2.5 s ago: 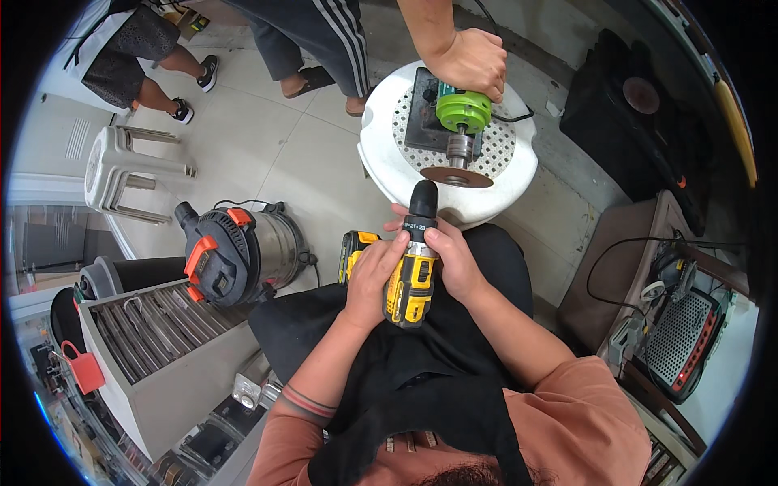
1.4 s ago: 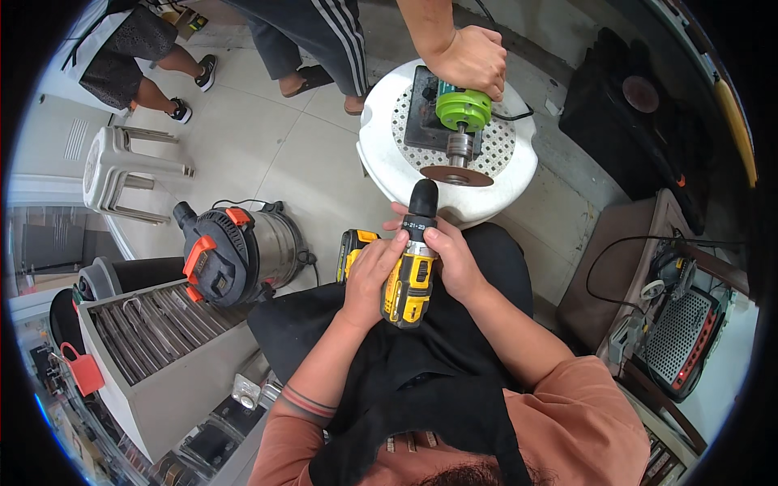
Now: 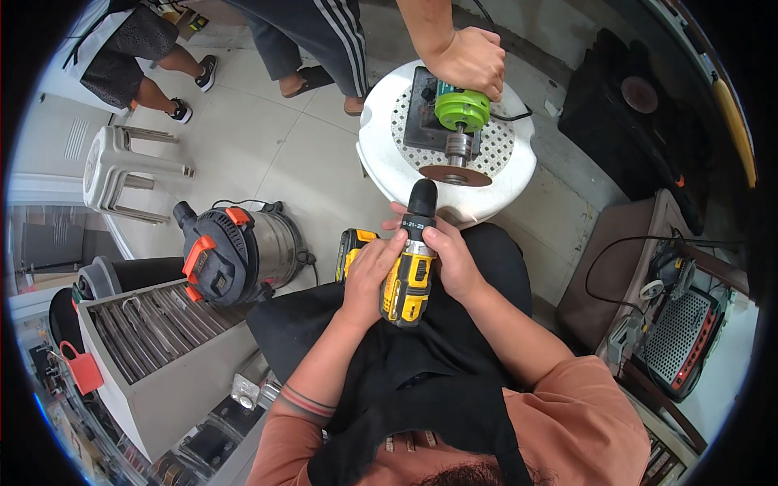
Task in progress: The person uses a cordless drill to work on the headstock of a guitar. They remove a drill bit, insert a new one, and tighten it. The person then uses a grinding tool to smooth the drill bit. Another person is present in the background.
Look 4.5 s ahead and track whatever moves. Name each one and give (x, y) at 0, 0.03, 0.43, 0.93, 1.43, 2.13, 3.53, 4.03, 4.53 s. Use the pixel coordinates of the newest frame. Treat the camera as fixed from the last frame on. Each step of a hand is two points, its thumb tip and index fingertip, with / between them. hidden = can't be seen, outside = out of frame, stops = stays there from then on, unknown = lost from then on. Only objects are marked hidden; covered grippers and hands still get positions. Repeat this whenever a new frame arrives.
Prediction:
yellow and black cordless drill: (408, 260) (408, 260) (408, 260) (395, 260) (385, 262) (399, 261) (405, 263) stops
left hand: (403, 267)/(404, 228) (403, 267)/(404, 228) (403, 267)/(404, 229) (397, 265)/(380, 228) (385, 263)/(368, 234) (395, 264)/(391, 232) (398, 266)/(398, 232) stops

